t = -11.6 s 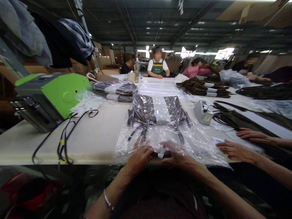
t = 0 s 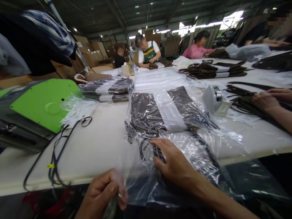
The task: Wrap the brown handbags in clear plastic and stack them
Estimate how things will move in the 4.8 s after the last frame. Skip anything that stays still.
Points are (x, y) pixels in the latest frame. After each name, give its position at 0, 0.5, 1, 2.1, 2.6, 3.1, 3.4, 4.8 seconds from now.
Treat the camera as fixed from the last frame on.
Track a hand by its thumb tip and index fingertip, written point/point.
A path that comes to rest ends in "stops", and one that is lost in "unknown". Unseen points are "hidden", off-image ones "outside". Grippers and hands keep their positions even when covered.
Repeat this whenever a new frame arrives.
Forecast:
brown handbag bundle in clear plastic bag: (168, 123) (168, 131) (167, 131) (161, 119) (163, 118) (167, 117) stops
left hand: (120, 178)/(122, 198) (108, 203)/(114, 217) (125, 158)/(131, 156) (132, 137)/(131, 141) (143, 130)/(141, 130) (159, 127)/(156, 126) (159, 128)/(156, 127) (161, 128)/(159, 128)
right hand: (156, 158)/(150, 143) (165, 157)/(155, 144) (141, 167)/(136, 167) (154, 131)/(156, 131) (165, 126)/(165, 128) (168, 127)/(168, 128) (185, 120)/(185, 121) (209, 113)/(212, 116)

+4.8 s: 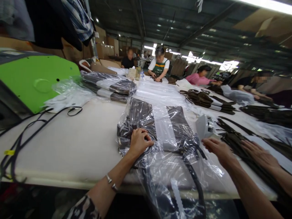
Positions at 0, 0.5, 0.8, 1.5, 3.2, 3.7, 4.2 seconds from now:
right hand: (200, 141)/(202, 144) (157, 144)/(163, 147) (163, 144)/(171, 145) unknown

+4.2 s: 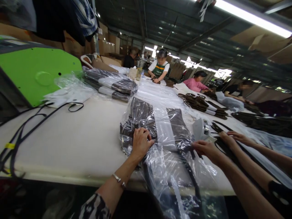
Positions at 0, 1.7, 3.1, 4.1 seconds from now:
brown handbag bundle in clear plastic bag: (160, 134) (158, 134) (165, 138) (164, 139)
left hand: (152, 142)/(150, 141) (130, 121)/(130, 117) (163, 186)/(174, 179) (150, 199)/(152, 197)

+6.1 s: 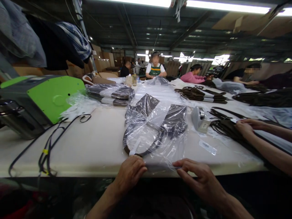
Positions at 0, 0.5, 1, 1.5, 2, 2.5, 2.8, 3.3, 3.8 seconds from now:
brown handbag bundle in clear plastic bag: (156, 127) (154, 126) (152, 122) stops
left hand: (145, 167)/(146, 166) (152, 161)/(153, 154) (145, 144)/(144, 151) (143, 139)/(141, 138) (148, 121)/(147, 124) (145, 120)/(145, 122) (146, 120)/(147, 120) stops
right hand: (178, 170)/(180, 178) (171, 170)/(174, 172) (161, 132)/(161, 134) (149, 124)/(149, 126) (148, 123)/(147, 124) (162, 127)/(164, 130) (167, 129)/(167, 129) (181, 130)/(180, 127) (204, 113)/(205, 117)

